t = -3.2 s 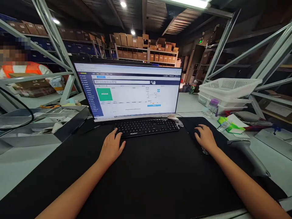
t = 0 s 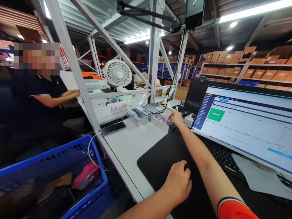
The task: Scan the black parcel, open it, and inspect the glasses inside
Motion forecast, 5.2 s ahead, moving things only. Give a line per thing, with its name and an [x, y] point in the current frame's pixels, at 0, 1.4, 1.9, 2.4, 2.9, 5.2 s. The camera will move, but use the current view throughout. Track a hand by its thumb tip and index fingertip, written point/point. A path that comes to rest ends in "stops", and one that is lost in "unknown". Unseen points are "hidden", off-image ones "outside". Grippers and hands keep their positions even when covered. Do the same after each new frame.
white wiping cloth: [170, 119] hidden outside hidden hidden hidden

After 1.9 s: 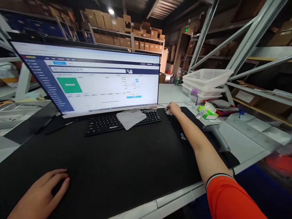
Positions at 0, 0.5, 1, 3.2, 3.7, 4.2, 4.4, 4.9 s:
white wiping cloth: [168, 111] [256, 206] [205, 144] hidden hidden [85, 174] [168, 127] [131, 139]
left hand: [70, 177]/[69, 176] [105, 164]/[105, 162] [189, 144]/[186, 137] outside outside/[10, 204] outside outside outside/[0, 212]
right hand: [166, 111]/[169, 110] [212, 163]/[210, 163] [209, 143]/[206, 141] unknown

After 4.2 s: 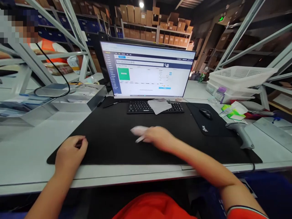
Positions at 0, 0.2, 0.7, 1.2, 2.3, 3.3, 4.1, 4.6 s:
white wiping cloth: [139, 132] [193, 116] [160, 121] [167, 114] [188, 115] [187, 109] [77, 179] [150, 120]
left hand: [86, 139]/[86, 140] [95, 138]/[94, 139] [96, 140]/[97, 141] [83, 143]/[88, 145] [131, 110]/[125, 102] [135, 111]/[126, 103] [72, 146]/[68, 138] [42, 163]/[41, 160]
right hand: [144, 143]/[144, 141] [190, 113]/[191, 113] [159, 126]/[159, 125] [170, 111]/[168, 111] [188, 118]/[189, 118] [187, 110]/[187, 111] [92, 167]/[88, 168] [131, 119]/[133, 117]

